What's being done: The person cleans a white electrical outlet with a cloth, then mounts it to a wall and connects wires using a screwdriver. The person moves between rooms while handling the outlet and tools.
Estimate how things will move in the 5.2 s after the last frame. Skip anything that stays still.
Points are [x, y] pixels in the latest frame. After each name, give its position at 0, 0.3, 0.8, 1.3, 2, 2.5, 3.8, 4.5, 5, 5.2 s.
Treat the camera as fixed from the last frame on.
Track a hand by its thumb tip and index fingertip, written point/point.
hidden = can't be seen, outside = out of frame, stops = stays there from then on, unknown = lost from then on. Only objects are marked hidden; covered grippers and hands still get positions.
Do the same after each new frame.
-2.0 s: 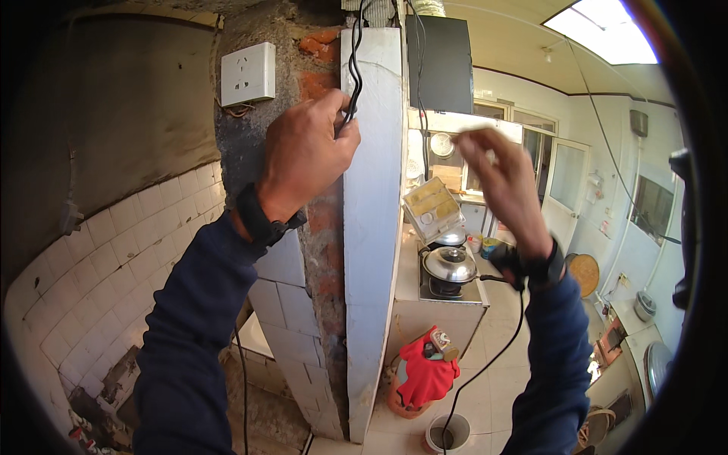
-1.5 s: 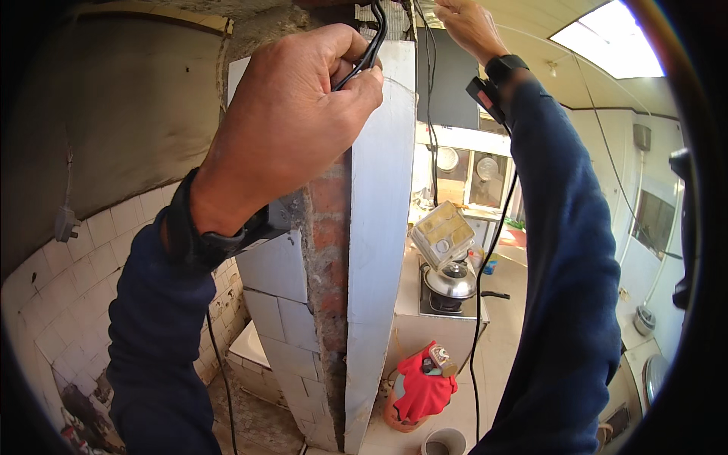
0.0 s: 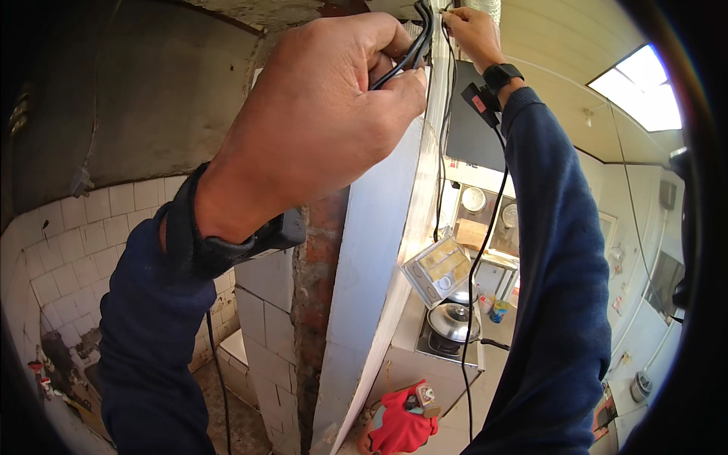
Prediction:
left hand: [420, 82]/[415, 79] [430, 91]/[421, 77] [416, 84]/[405, 84] [424, 85]/[412, 87] [401, 96]/[398, 87] [399, 87]/[394, 82] [435, 91]/[427, 83] [426, 88]/[417, 82] [418, 91]/[409, 87] [433, 120]/[424, 113]
right hand: [449, 14]/[448, 21] [451, 16]/[445, 21] [448, 15]/[444, 19] [451, 20]/[450, 30] [461, 17]/[461, 30] [456, 7]/[454, 10] [444, 13]/[445, 13] [444, 11]/[448, 14] [453, 16]/[448, 22] [462, 29]/[456, 38]

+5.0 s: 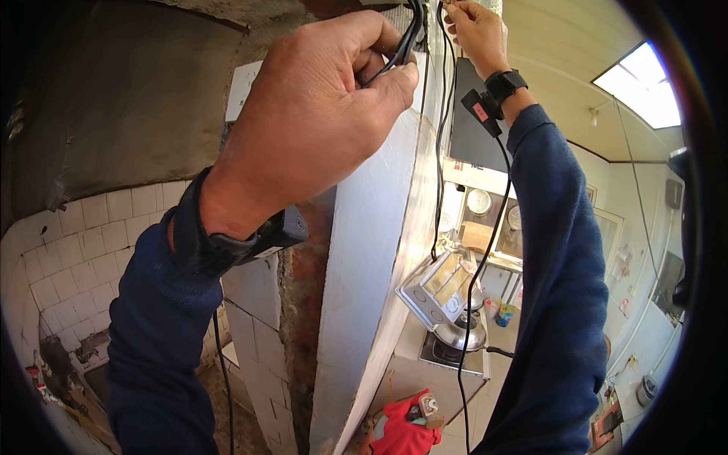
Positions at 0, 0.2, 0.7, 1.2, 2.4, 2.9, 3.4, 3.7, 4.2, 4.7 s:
yellow-handled needle-nose pliers: hidden hidden hidden outside outside outside [533, 416] [538, 240] [464, 70] [453, 51]
left hand: [409, 77]/[399, 74] [430, 113]/[419, 105] [462, 177]/[415, 123] outside outside [421, 449]/[427, 449] [375, 332]/[384, 309] [377, 148]/[347, 109] outside/[428, 1] outside/[418, 4]
right hand: [453, 4]/[448, 11] [463, 16]/[457, 27] [574, 219]/[513, 211] outside unknown

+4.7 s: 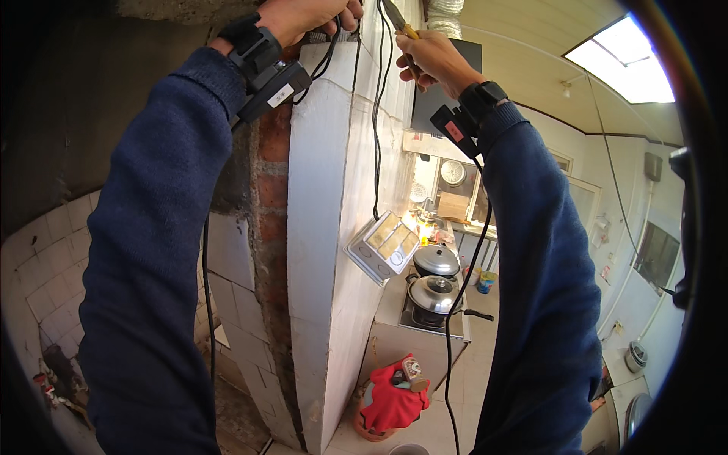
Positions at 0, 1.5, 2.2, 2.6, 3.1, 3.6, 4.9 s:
yellow-handled needle-nose pliers: [405, 32] [426, 31] [416, 20] [416, 23] [421, 24] [428, 19] [405, 27]
right hand: [396, 36]/[399, 54] [419, 43]/[430, 58] [423, 35]/[432, 37] [405, 33]/[416, 51] [414, 31]/[434, 52] [441, 35]/[444, 34] [392, 27]/[394, 48]

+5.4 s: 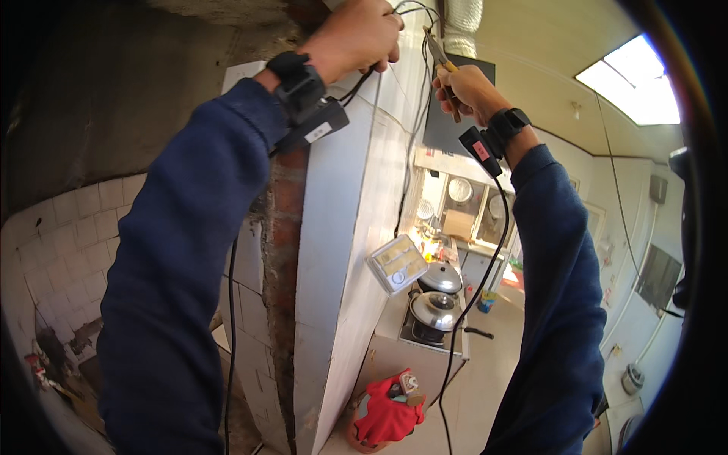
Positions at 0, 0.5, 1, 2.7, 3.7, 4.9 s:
white outlet box with black wires: [397, 264] [439, 314] [440, 431] outside outside outside
yellow-handled needle-nose pliers: [445, 65] [517, 173] [488, 397] outside outside hidden
left hand: [395, 22]/[392, 39] [486, 247]/[463, 208] [447, 411]/[447, 405] outside outside outside
right hand: [436, 69]/[436, 89] [514, 184]/[509, 201] [487, 404]/[480, 408] outside outside unknown

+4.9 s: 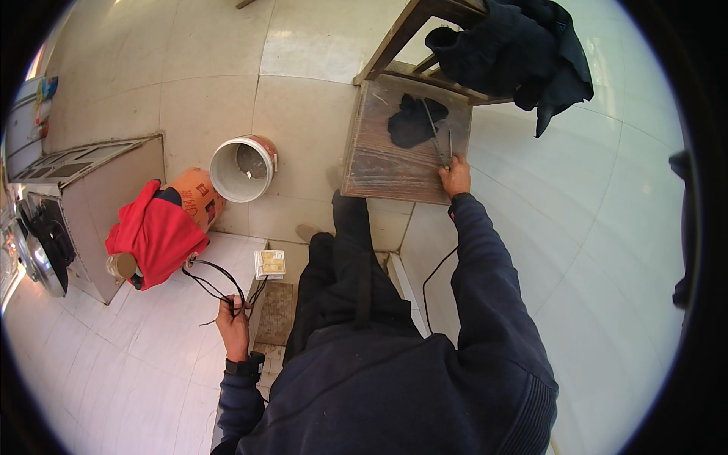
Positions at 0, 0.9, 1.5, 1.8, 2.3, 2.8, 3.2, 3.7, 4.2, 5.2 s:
white outlet box with black wires: [270, 264] [273, 250] [270, 245] [251, 249] [185, 244] [114, 143] [83, 53] hidden hidden [64, 82]
yellow-handled needle-nose pliers: [444, 166] [427, 168] [405, 182] [362, 198] [168, 230] [88, 89] hidden hidden outside hidden
long screwdriver with orange-brown handle: [445, 163] [431, 168] [412, 188] [377, 231] [185, 280] [80, 136] [87, 10] hidden outside hidden
yellow and black screwdriver: [452, 163] [439, 175] [396, 205] [361, 228] [148, 299] [46, 130] hidden hidden hidden hidden
slim red screwdriver: hidden hidden hidden [393, 224] [212, 269] [112, 105] outside hidden hidden hidden
left hand: [237, 297]/[240, 302] [244, 289]/[246, 291] [239, 291]/[240, 289] [226, 283]/[226, 282] [173, 252]/[179, 249] [103, 124]/[116, 123] [71, 46]/[89, 43] unknown
right hand: [442, 168]/[449, 160] [428, 176]/[434, 169] [410, 194]/[412, 185] [360, 203]/[361, 195] [148, 227]/[150, 226] [73, 100]/[81, 89] unknown

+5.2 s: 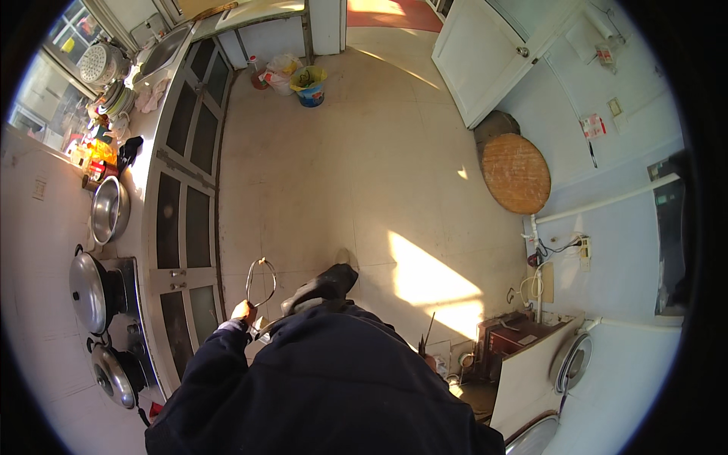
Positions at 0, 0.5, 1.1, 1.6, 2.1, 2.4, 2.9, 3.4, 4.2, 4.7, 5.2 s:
white outlet box with black wires: [260, 331] [299, 206] [339, 134] [350, 69] [358, 34] [365, 20] outside outside outside outside outside
yellow-handled needle-nose pliers: [423, 350] [457, 249] [475, 143] [458, 87] [449, 46] [445, 32] hidden hidden hidden hidden [512, 30]
long screwdriver with orange-brown handle: [425, 346] [440, 275] [479, 157] [460, 86] hidden hidden hidden [441, 22] [462, 7] [475, 15] [506, 24]
left hand: [257, 308]/[253, 311] [294, 209]/[289, 214] [325, 122]/[326, 129] [343, 65]/[342, 69] [360, 32]/[358, 35] [367, 18]/[365, 21] outside outside outside outside outside
right hand: [414, 360]/[415, 361] [430, 287]/[432, 291] [473, 146]/[474, 151] [457, 89]/[459, 92] [449, 47]/[450, 49] [445, 33]/[446, 36] [433, 40]/[436, 47] [432, 18]/[437, 24] [459, 7]/[459, 6] [468, 10]/[468, 10] [509, 27]/[508, 28]

